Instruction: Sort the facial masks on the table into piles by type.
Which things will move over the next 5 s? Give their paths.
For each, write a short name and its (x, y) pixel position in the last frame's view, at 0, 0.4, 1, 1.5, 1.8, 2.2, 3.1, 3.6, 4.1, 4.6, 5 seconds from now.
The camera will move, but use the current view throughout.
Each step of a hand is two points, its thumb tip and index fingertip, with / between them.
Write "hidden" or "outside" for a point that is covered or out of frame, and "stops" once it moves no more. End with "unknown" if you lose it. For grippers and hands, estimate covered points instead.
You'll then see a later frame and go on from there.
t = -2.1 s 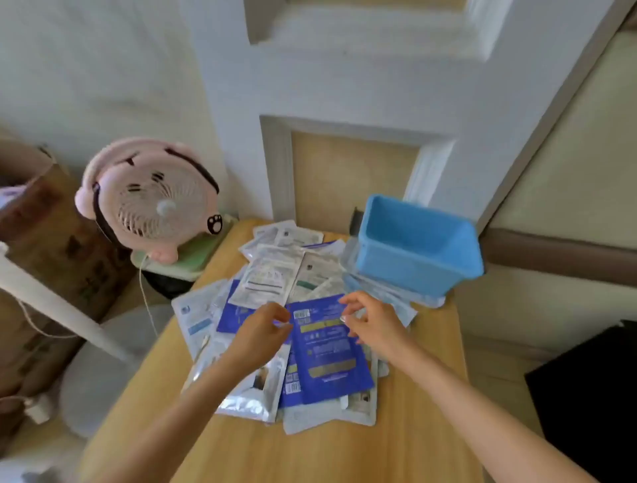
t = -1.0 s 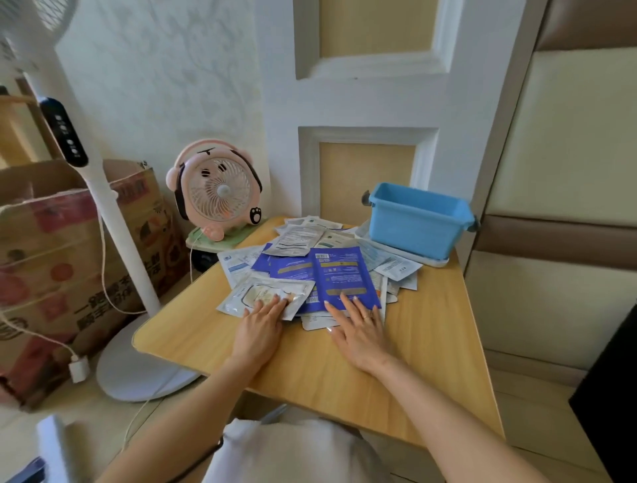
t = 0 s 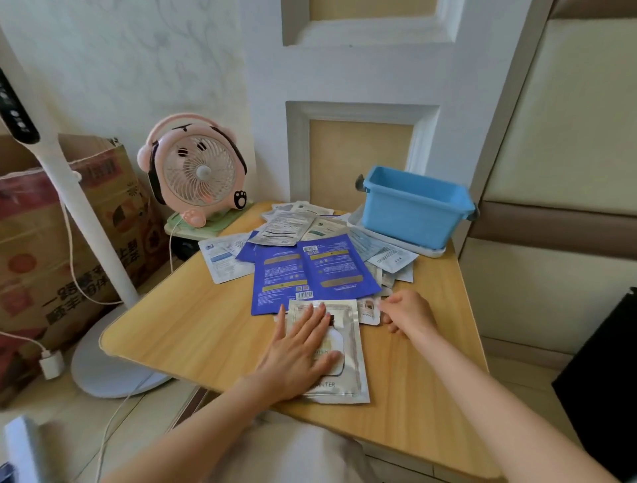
silver bird's nest mask packet: (328, 351) (342, 366) (349, 420) (348, 433) (347, 443) (346, 374) (365, 372) stops
orange illustrated mask packet: (370, 309) (368, 310) (380, 301) (359, 404) (401, 349) (419, 359) (441, 357) stops
blue illustrated mask packet: hidden hidden hidden (323, 317) (323, 317) (326, 311) (332, 300) (329, 296) (359, 260) (287, 319) (265, 353)
left hand: (336, 351)/(331, 307) (369, 384)/(380, 346) (341, 271)/(372, 297) (359, 354)/(357, 360) (374, 391)/(383, 357) (377, 389)/(366, 332) (322, 297)/(323, 282) (314, 301)/(320, 290) (346, 256)/(341, 251) (276, 314)/(267, 302) (253, 348)/(233, 316)
right hand: (376, 302)/(380, 310) (364, 306)/(376, 321) (339, 322)/(336, 326) (361, 350)/(365, 323) (413, 307)/(417, 294) (453, 381)/(447, 355) (361, 358)/(347, 321) (354, 297)/(355, 292) (380, 199)/(377, 206) (343, 307)/(340, 269) (339, 362)/(330, 320)

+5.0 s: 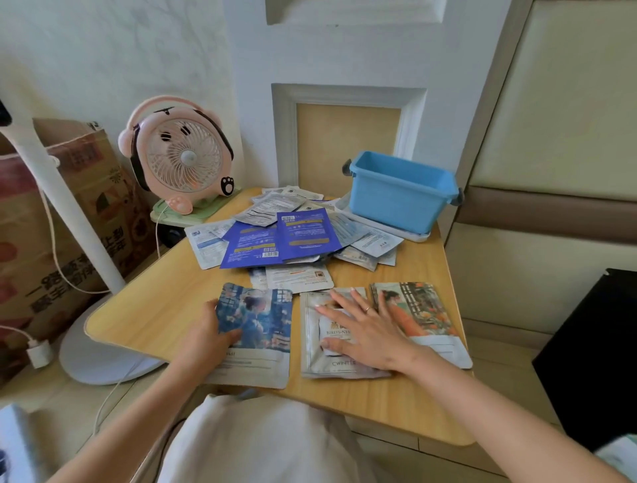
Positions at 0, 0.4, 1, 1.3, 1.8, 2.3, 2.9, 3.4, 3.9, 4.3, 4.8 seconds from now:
orange illustrated mask packet: (299, 278) (298, 278) (288, 278) (301, 235) (343, 281) (418, 329) stops
silver bird's nest mask packet: (259, 279) (259, 279) (259, 279) (259, 279) (259, 279) (290, 276) (290, 247) (324, 309) (342, 340) stops
silver bird's nest mask packet: (356, 258) (356, 258) (356, 258) (356, 258) (356, 258) (356, 258) (356, 258) (356, 258) (357, 257) (352, 254) (366, 217)
left hand: (240, 331)/(220, 301) (326, 339)/(321, 298) (332, 366)/(335, 316) (334, 363)/(334, 322) (321, 278)/(324, 278) (289, 287)/(270, 271) (246, 230)/(253, 232) (293, 266)/(297, 274) (359, 320)/(362, 285) (352, 347)/(363, 308) (323, 254)/(327, 257)
right hand: (324, 342)/(316, 303) (317, 293)/(313, 264) (308, 286)/(299, 273) (330, 220)/(328, 218) (351, 239)/(355, 234) (409, 301)/(425, 261) (373, 317)/(367, 287) (374, 311)/(367, 289) (372, 267)/(368, 251) (364, 263)/(364, 256) (411, 187)/(404, 197)

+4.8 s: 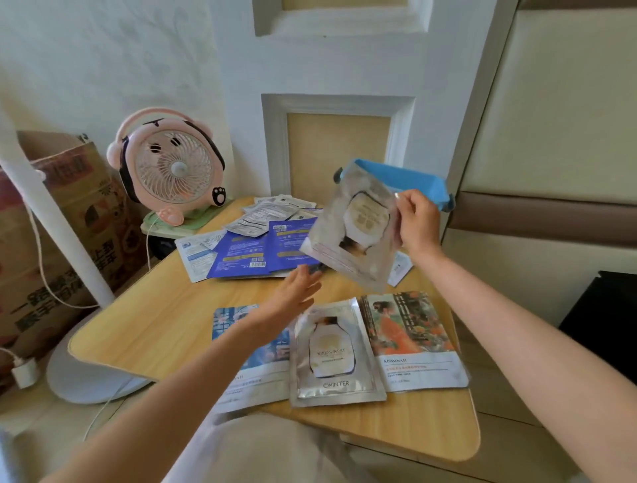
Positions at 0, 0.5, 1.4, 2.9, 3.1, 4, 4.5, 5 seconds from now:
silver bird's nest mask packet: (356, 227) (318, 243) (332, 341) stops
white mask packet with teal label: hidden hidden (371, 240) (160, 333) (133, 352) stops
white mask packet with teal label: (400, 267) (400, 267) (400, 267) (363, 254) (362, 252) (352, 266) (193, 304) (173, 336)
left hand: (313, 266)/(318, 267) (305, 273)/(302, 268) (314, 280)/(293, 261) (183, 330)/(145, 297) (245, 356)/(244, 302) (265, 367)/(269, 321) (186, 285)/(175, 269) (167, 315)/(149, 301)
right hand: (401, 195)/(394, 206) (374, 226)/(366, 239) (397, 231)/(398, 244) (353, 274)/(371, 254) (379, 264)/(378, 262) (367, 230)/(365, 237) (323, 268)/(327, 249) (344, 264)/(351, 264)

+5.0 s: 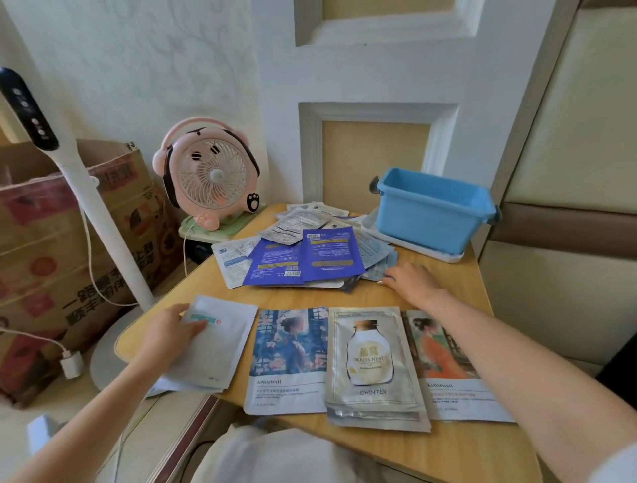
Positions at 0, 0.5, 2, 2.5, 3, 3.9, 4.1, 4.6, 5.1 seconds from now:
silver bird's nest mask packet: (380, 265) (398, 237) (366, 351) (366, 351) (366, 351) hidden hidden hidden hidden
silver bird's nest mask packet: (372, 247) hidden (372, 247) (367, 243) (357, 237) (366, 350) (373, 351) stops
silver bird's nest mask packet: hidden hidden hidden hidden hidden hidden hidden (355, 261) (355, 232)
left hand: (206, 320)/(189, 306) (253, 342)/(244, 307) (332, 296)/(321, 278) (340, 238)/(360, 256) (339, 273)/(340, 268) (355, 365)/(327, 335) (359, 366)/(333, 337) (318, 298)/(315, 274) (327, 297)/(311, 252)
right hand: (380, 276)/(387, 276) (414, 202)/(410, 207) (374, 252)/(376, 258) unknown

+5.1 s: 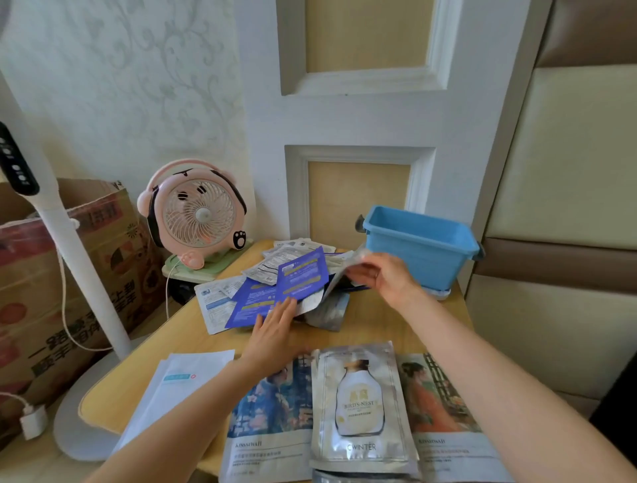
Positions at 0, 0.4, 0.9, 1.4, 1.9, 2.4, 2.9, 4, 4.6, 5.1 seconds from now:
silver bird's nest mask packet: (338, 274) (356, 290) (362, 402) (357, 414) (362, 411) stops
blue illustrated mask packet: hidden hidden (308, 329) (308, 329) (308, 329) (302, 308) (317, 288) (269, 394) (269, 407) (267, 422)
left hand: (312, 342)/(295, 294) (327, 270)/(343, 278) (347, 404)/(342, 395) (347, 407)/(332, 355) (345, 379)/(312, 340) (310, 328)/(298, 296) (299, 279)/(304, 290) (250, 395)/(243, 388) (257, 402)/(234, 388) (284, 436)/(280, 357)
right hand: (359, 262)/(356, 261) (361, 247)/(352, 243) (374, 309)/(367, 310) (339, 368)/(333, 341) (336, 328)/(344, 314) (314, 310)/(318, 287) (325, 266)/(327, 269) (353, 312)/(350, 313) (345, 302)/(349, 297) (330, 296)/(334, 292)

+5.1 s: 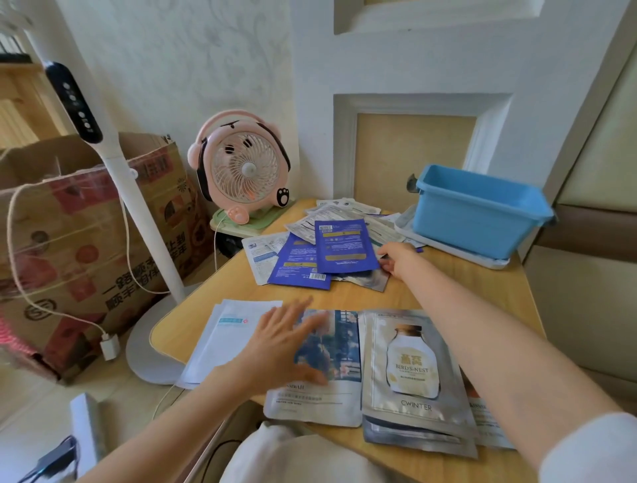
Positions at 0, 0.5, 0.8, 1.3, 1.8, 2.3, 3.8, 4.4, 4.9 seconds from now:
purple-blue mask packet: (345, 246) (387, 233) (380, 260) (424, 321) (424, 321) (381, 289) (388, 273) (389, 273) (386, 260)
green illustrated mask packet: (383, 239) (431, 185) (399, 225) (378, 214) (387, 251) (301, 238) (467, 286) (454, 283) (460, 282)
left hand: (333, 383)/(328, 311) (336, 301)/(334, 292) (386, 255)/(389, 254) (316, 203)/(377, 202) (331, 228)/(371, 244) (299, 250)/(295, 237) (383, 286)/(372, 273) (335, 277)/(342, 255) (336, 268)/(346, 269)
right hand: (376, 257)/(380, 254) (410, 202)/(414, 211) (434, 209)/(433, 213) (410, 191)/(417, 191) (406, 200)/(407, 194) (365, 320)/(366, 273) (437, 293)/(453, 271) (431, 290)/(429, 269) (384, 287)/(379, 267)

